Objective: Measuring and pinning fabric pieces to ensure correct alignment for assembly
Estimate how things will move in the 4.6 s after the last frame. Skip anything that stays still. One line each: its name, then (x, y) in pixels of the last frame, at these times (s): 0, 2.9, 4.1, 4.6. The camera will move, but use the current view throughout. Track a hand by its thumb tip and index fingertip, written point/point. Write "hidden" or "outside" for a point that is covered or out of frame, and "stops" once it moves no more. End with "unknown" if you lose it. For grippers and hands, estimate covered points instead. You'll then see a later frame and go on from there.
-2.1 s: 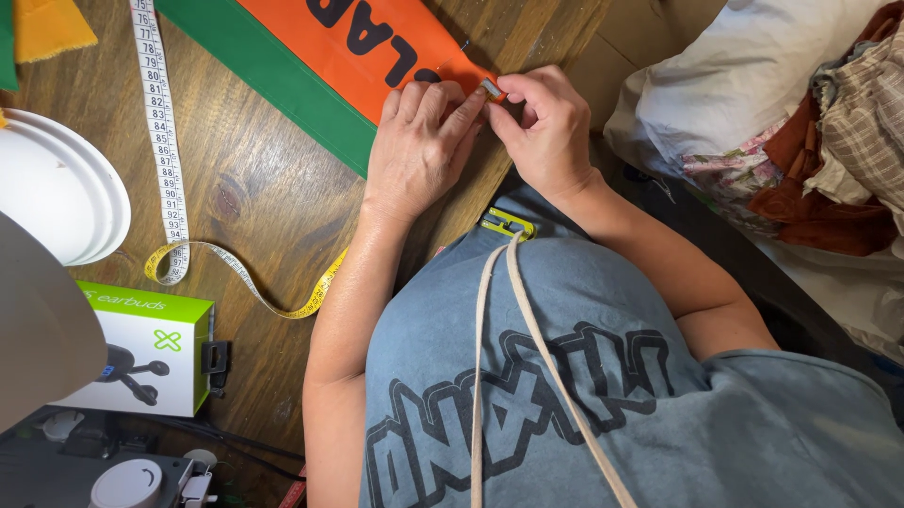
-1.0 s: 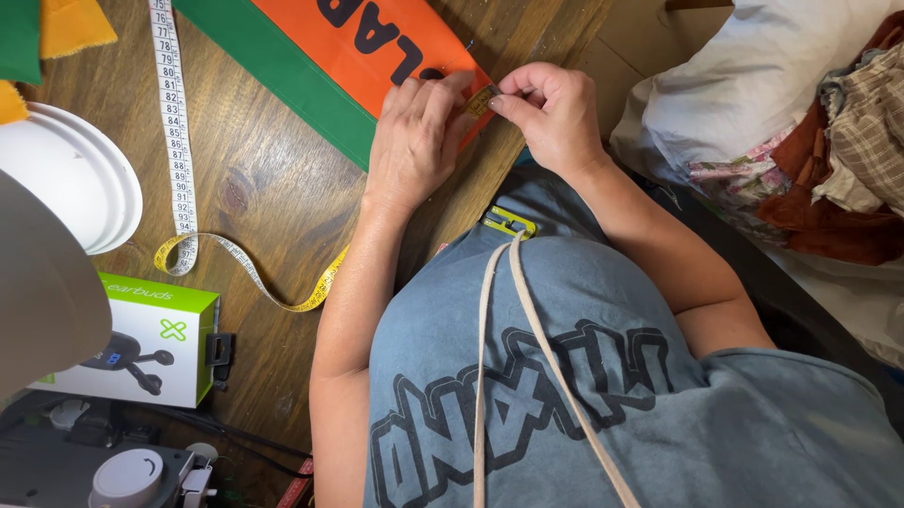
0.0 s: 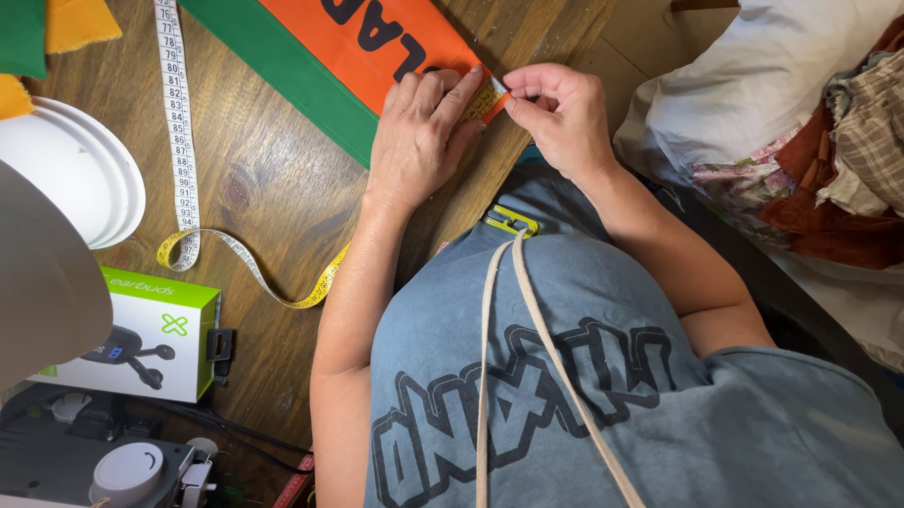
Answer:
yellow and white measuring tape: (242, 250) (249, 277) (222, 244) (222, 244)
left hand: (482, 119)/(479, 69) (290, 115)/(288, 124) (462, 112)/(479, 82) (493, 83)/(483, 88)
right hand: (506, 99)/(505, 83) (511, 80)/(527, 78) (511, 90)/(536, 83) (508, 94)/(526, 79)

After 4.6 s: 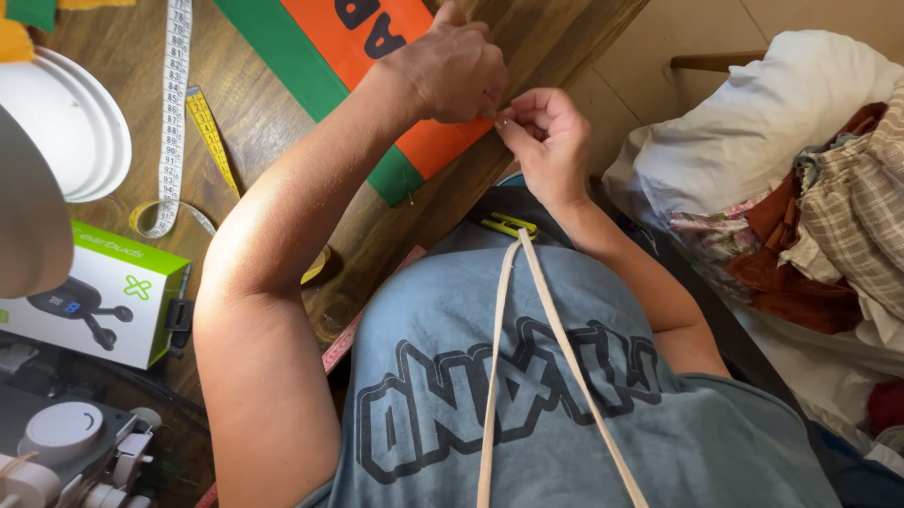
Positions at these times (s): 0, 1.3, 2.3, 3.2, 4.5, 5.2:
orange and green fabric panel printed CLARA: (370, 63) (417, 2) (413, 24) (430, 21) (420, 42) (420, 44)
left hand: (487, 107)/(477, 111) outside outside outside outside outside
right hand: (498, 120)/(516, 109) outside outside outside outside outside

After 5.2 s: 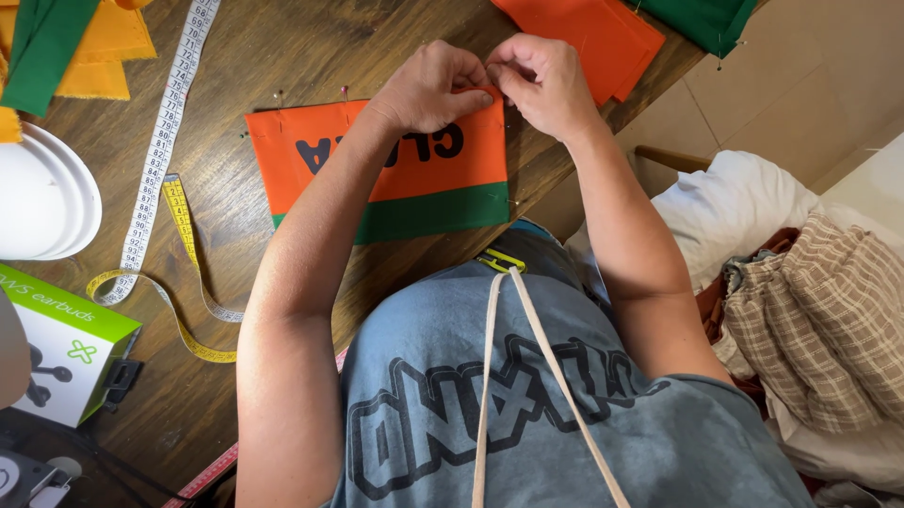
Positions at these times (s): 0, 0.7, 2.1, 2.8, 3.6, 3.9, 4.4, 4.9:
orange and green fabric panel printed CLARA: (387, 168) (389, 170) (394, 175) (396, 174) (406, 173) (406, 172) (398, 171) (396, 170)
sewing pin: (496, 85) hidden (495, 88) (477, 92) (468, 91) (465, 91) hidden hidden
left hand: (483, 97)/(480, 100) (478, 99)/(481, 103) (492, 108)/(484, 100) (471, 97)/(464, 100) (384, 153)/(341, 81) (416, 199)/(354, 114) (415, 197)/(346, 115) (415, 194)/(347, 114)
right hand: (491, 69)/(485, 74) (480, 105)/(485, 85) (492, 88)/(491, 49) (480, 93)/(487, 96) (487, 98)/(493, 61) (426, 187)/(464, 97) (409, 162)/(454, 91) (406, 162)/(457, 86)

